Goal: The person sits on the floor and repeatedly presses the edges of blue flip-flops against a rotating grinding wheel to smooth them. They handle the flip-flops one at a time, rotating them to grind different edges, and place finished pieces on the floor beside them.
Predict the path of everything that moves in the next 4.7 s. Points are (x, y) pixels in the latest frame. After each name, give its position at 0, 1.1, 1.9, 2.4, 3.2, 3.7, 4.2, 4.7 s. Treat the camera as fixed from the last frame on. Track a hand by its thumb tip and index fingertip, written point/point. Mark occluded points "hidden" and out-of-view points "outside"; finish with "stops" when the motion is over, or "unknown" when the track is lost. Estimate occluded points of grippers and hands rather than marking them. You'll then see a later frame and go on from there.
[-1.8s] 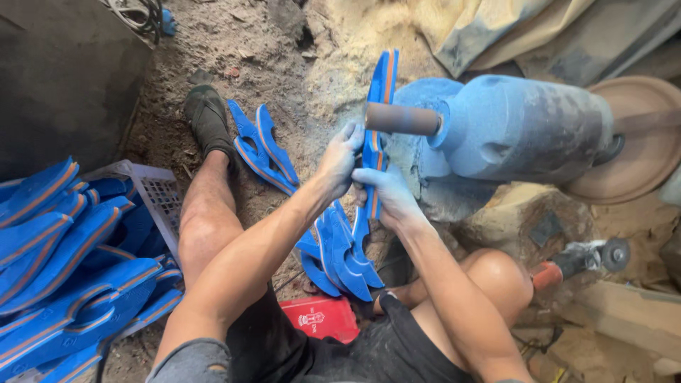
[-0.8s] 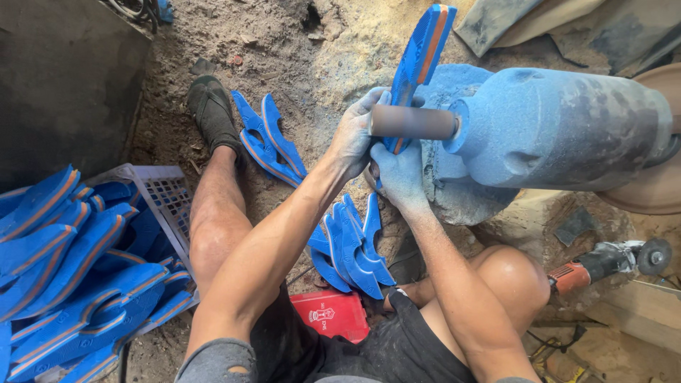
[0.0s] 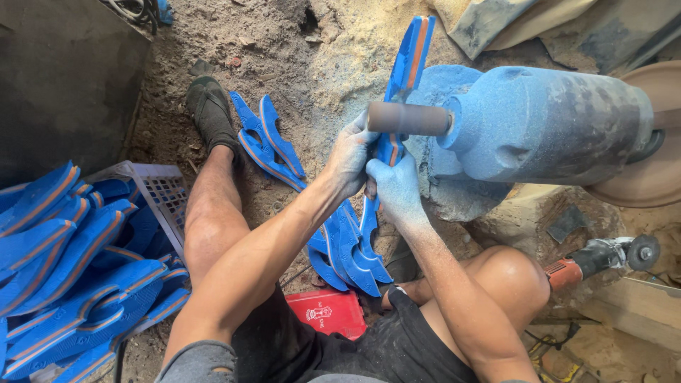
blue foam flip-flop piece with orange stripe: (397, 101) (398, 99) (343, 145) (387, 91) (404, 80) (402, 86) stops
left hand: (383, 119)/(393, 114) (385, 111)/(390, 108) (329, 138)/(335, 136) (371, 110)/(382, 109) (381, 85)/(401, 89) (383, 109)/(389, 102) (382, 118)/(390, 109) (380, 117)/(389, 108)
right hand: (369, 164)/(376, 161) (370, 158)/(377, 153) (367, 165)/(388, 131) (358, 157)/(366, 155) (370, 139)/(370, 143) (369, 155)/(375, 154) (368, 164)/(375, 161) (369, 164)/(373, 162)

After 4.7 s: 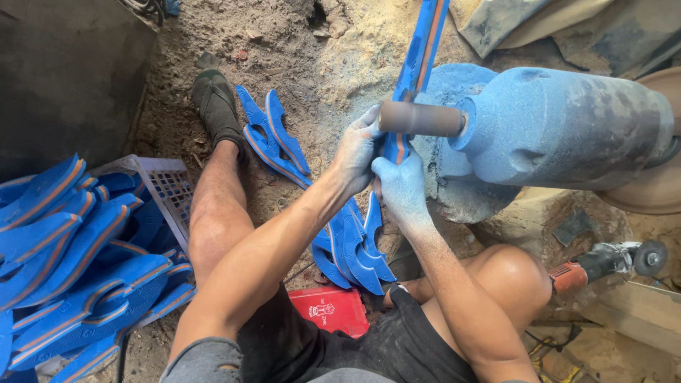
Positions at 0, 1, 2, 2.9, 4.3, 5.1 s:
blue foam flip-flop piece with orange stripe: (409, 87) (417, 74) (402, 91) (392, 71) (362, 144) (403, 87)
left hand: (389, 116)/(399, 106) (383, 86)/(399, 78) (382, 129)/(389, 118) (397, 109)/(401, 81) (331, 116)/(350, 131) (380, 81)/(398, 83)
right hand: (376, 162)/(381, 161) (372, 143)/(378, 143) (376, 170)/(383, 177) (380, 150)/(401, 129) (368, 179)/(385, 155) (367, 151)/(364, 153)

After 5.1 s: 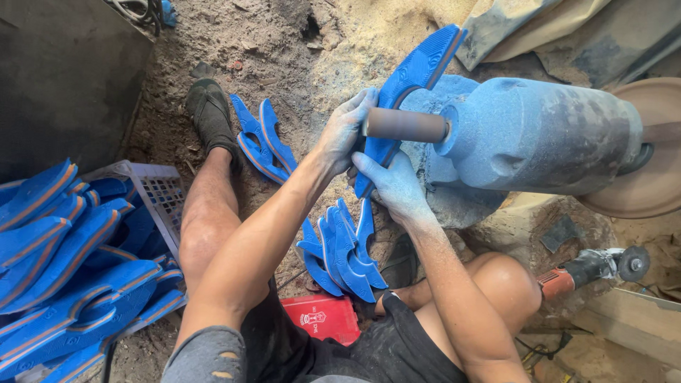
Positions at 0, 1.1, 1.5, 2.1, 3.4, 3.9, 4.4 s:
blue foam flip-flop piece with orange stripe: (392, 98) (384, 137) (388, 105) (390, 106) (386, 148) (388, 126) (385, 163)
left hand: (369, 91)/(387, 94) (373, 129)/(388, 119) (381, 114)/(395, 107) (383, 129)/(397, 129) (378, 99)/(389, 100) (377, 77)/(392, 80) (377, 123)/(386, 118)
right hand: (357, 159)/(355, 161) (373, 182)/(389, 169) (378, 160)/(402, 134) (369, 183)/(394, 167) (367, 179)/(374, 156) (367, 163)/(371, 163) (362, 204)/(371, 183)

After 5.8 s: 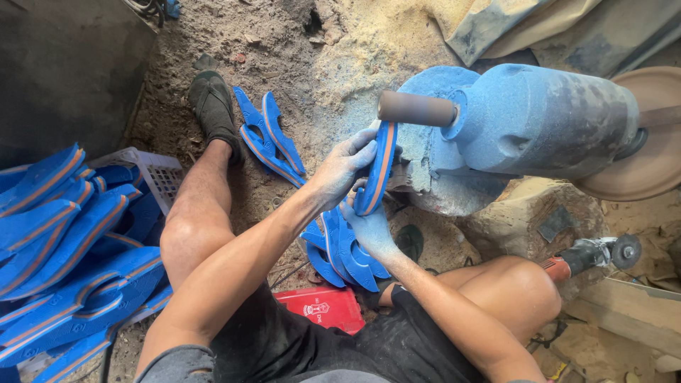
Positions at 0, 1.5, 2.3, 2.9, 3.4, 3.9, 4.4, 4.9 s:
blue foam flip-flop piece with orange stripe: (380, 170) (382, 173) (382, 155) (390, 98) (385, 147) (383, 177) (387, 149) (380, 155)
left hand: (375, 144)/(389, 133) (377, 153)/(387, 133) (377, 106)/(388, 107) (378, 47)/(393, 51) (379, 101)/(389, 101) (379, 147)/(390, 139) (338, 133)/(339, 128) (359, 104)/(360, 102)
right hand: (342, 206)/(349, 209) (342, 206)/(350, 205) (353, 196)/(358, 198) (362, 147)/(370, 148) (358, 190)/(364, 187) (345, 215)/(351, 216) (396, 187)/(389, 184) (365, 172)/(360, 164)

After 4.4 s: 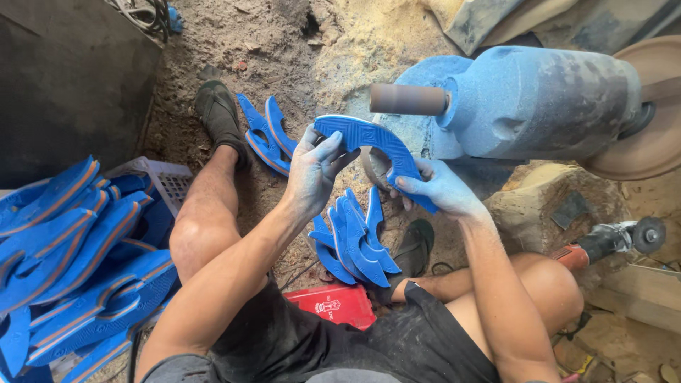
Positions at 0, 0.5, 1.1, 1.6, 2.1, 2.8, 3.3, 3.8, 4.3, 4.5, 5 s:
blue foam flip-flop piece with orange stripe: (385, 144) (380, 151) (377, 130) (381, 154) (378, 173) (369, 178) (376, 131) (381, 120) (381, 145) (381, 157) (381, 175)
left hand: (336, 131)/(336, 126) (356, 101)/(357, 99) (354, 79)/(358, 79) (365, 108)/(368, 100) (371, 138)/(377, 119) (371, 143)/(369, 116) (358, 88)/(375, 90) (361, 65)/(374, 65) (366, 105)/(379, 100) (364, 120)/(374, 114) (362, 158)/(369, 145)
right hand: (397, 181)/(390, 178) (365, 168)/(360, 160) (367, 143)/(363, 140) (358, 187)/(356, 181) (339, 209)/(341, 205) (332, 222)/(340, 206) (360, 152)/(370, 142) (361, 136)/(372, 123) (366, 179)/(377, 159) (369, 195)/(378, 173) (375, 226)/(382, 198)

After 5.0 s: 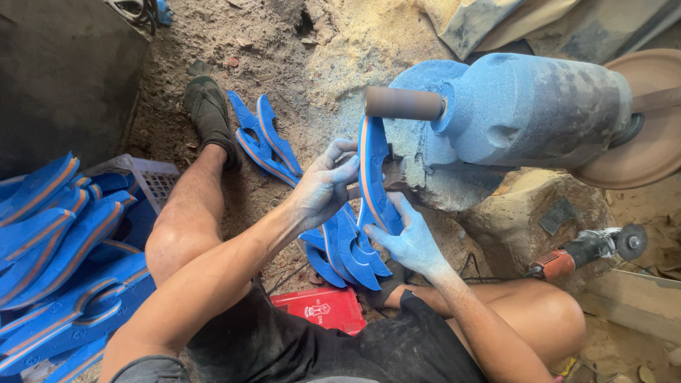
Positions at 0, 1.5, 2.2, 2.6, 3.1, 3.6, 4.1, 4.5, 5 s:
blue foam flip-flop piece with orange stripe: (373, 179) (376, 138) (381, 130) (381, 148) (380, 157) (378, 172) (382, 178) (376, 172) (377, 173)
left hand: (355, 161)/(362, 148) (361, 78)/(377, 78) (366, 67)/(384, 66) (373, 101)/(383, 97) (369, 119)/(383, 116) (368, 138)/(385, 128) (373, 157)/(387, 145) (370, 145)/(385, 133) (370, 148)/(385, 134)
right hand: (367, 230)/(374, 201) (354, 160)/(361, 166) (358, 154)/(363, 159) (359, 183)/(362, 190) (357, 199)/(359, 206) (353, 214)/(358, 224) (352, 222)/(356, 223) (352, 216)/(352, 211) (351, 216)/(353, 212)

